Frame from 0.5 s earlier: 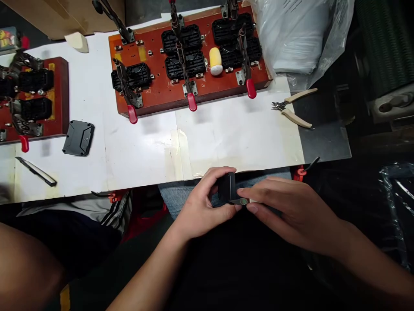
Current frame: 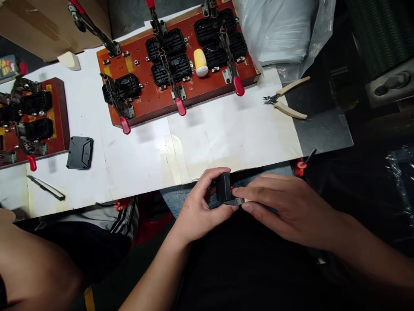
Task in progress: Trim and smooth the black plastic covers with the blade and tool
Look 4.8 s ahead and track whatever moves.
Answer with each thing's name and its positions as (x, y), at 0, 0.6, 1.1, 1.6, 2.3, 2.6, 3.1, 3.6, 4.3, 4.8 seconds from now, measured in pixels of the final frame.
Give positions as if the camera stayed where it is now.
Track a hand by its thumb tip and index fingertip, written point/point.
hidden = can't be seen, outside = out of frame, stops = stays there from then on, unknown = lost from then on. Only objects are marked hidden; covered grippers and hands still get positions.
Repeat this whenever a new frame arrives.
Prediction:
black plastic cover: (224, 187) (229, 189) (231, 188) (231, 191) (240, 203) (240, 200) (232, 192) (229, 192) (222, 185) (228, 181)
cream-handled craft knife: (247, 201) (254, 203) (258, 203) (257, 201) (272, 171) (277, 182) (278, 194) (292, 210) (274, 200) (269, 188)
left hand: (237, 204)/(231, 173) (244, 208)/(236, 174) (246, 208)/(239, 174) (246, 209)/(241, 176) (253, 226)/(249, 184) (250, 221)/(248, 182) (247, 212)/(240, 175) (246, 211)/(237, 175) (216, 180)/(210, 156) (235, 197)/(229, 160)
right hand: (247, 209)/(232, 197) (250, 209)/(237, 199) (252, 210)/(238, 200) (253, 207)/(239, 197) (263, 173)/(252, 165) (246, 186)/(254, 195) (252, 194)/(235, 171) (257, 207)/(236, 203) (239, 219)/(235, 191) (244, 197)/(233, 175)

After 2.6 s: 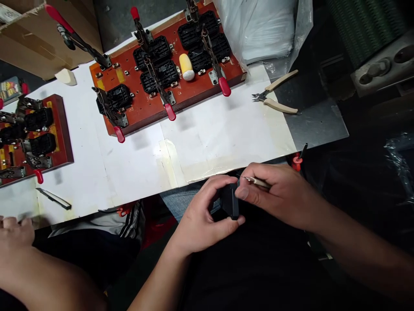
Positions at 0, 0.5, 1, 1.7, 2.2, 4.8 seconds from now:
black plastic cover: (230, 200) (222, 193) (219, 193) (212, 186) (219, 182) (173, 156)
cream-handled craft knife: (257, 182) (257, 194) (266, 210) (254, 200) (250, 188) (213, 128)
left hand: (242, 220)/(237, 182) (238, 212)/(228, 176) (237, 211)/(227, 176) (203, 183)/(199, 159) (227, 197)/(218, 162) (184, 174)/(165, 140)
right hand: (233, 186)/(244, 195) (242, 193)/(222, 173) (246, 206)/(222, 205) (230, 219)/(225, 192) (232, 197)/(224, 176) (149, 41)/(150, 45)

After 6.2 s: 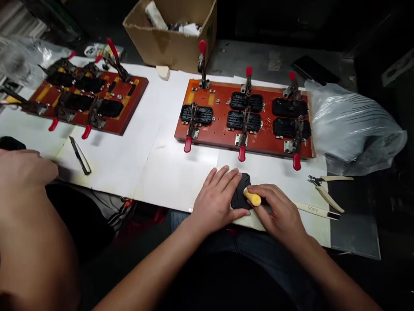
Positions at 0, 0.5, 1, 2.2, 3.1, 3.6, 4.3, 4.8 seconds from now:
yellow cylindrical tool with white tip: (252, 197) (264, 210) (252, 195) (254, 179) (257, 177) (260, 189) (260, 192) (263, 210)
right hand: (258, 203)/(250, 194) (259, 209)/(249, 202) (262, 204)/(251, 197) (254, 188)/(252, 175) (254, 188)/(259, 183) (258, 194)/(260, 188) (256, 198)/(255, 191) (262, 221)/(260, 212)

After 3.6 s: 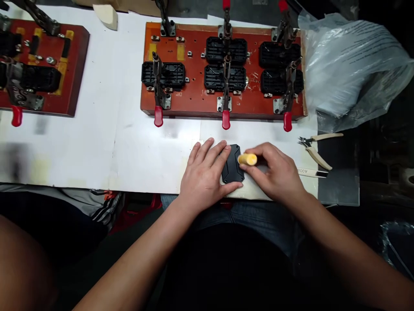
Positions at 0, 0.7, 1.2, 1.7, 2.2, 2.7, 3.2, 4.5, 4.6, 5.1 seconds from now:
black plastic cover: (232, 164) (233, 163) (233, 164) (234, 163) (234, 161) (238, 175) (183, 233) (304, 206) (279, 199) (261, 183)
yellow cylindrical tool with white tip: (248, 159) (247, 162) (251, 179) (252, 82) (257, 83) stops
red air blow gun: hidden hidden hidden (312, 209) (312, 209) (316, 234) hidden (339, 231) (353, 249) (339, 251)
left hand: (240, 182)/(232, 147) (240, 183)/(231, 147) (240, 184)/(231, 147) (236, 180)/(229, 147) (241, 182)/(235, 143) (244, 191)/(242, 151) (189, 240)/(176, 213) (314, 252)/(295, 164) (290, 240)/(268, 164) (273, 213)/(251, 147)
right hand: (244, 164)/(246, 156) (242, 168)/(242, 160) (250, 189)/(247, 181) (254, 63)/(260, 68) (321, 232)/(314, 231) (301, 223)/(299, 216) unknown

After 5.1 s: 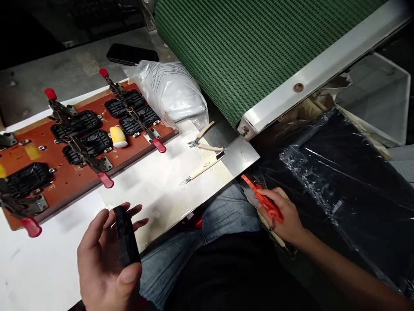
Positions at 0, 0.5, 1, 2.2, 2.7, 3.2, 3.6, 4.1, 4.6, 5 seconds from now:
black plastic cover: (126, 237) (129, 250) (139, 213) outside (156, 265) (148, 264) (149, 257) (132, 265) (163, 276) (171, 282)
red air blow gun: (268, 206) (243, 184) (238, 190) stops
small clear plastic bag: hidden hidden hidden (161, 235) (170, 223) (167, 232) (167, 222) (162, 222) (165, 251) (172, 249)
left hand: (143, 256)/(109, 211) (141, 259)/(115, 222) (139, 220)/(137, 209) outside (140, 277)/(147, 270) (133, 273)/(138, 266) (133, 267)/(137, 257) (123, 279)/(129, 272) (154, 287)/(159, 280) (169, 298)/(173, 265)
right hand: (257, 201)/(253, 189) (247, 177)/(248, 174) (178, 121)/(167, 109) (188, 209)/(189, 206) (187, 230)/(183, 225) (180, 234)/(188, 229) (179, 231)/(187, 232) (181, 220)/(193, 219) (171, 250)/(171, 250) (176, 254)/(178, 254)

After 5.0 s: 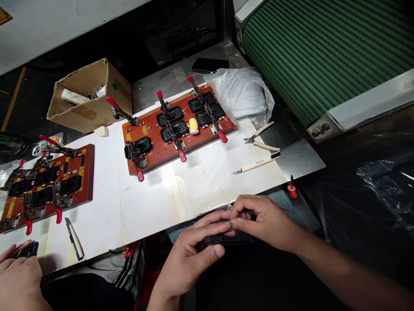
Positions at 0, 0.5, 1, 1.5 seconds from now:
black plastic cover: (226, 238) (214, 232) (218, 242) (216, 234)
small clear plastic bag: (228, 216) (228, 217) (227, 220) (226, 204)
left hand: (224, 250)/(230, 227) (221, 238)/(228, 227) (221, 242)/(239, 231) (218, 243)/(224, 227)
right hand: (229, 222)/(231, 222) (239, 209)/(241, 212) (237, 210)/(234, 207) (240, 198)/(237, 200)

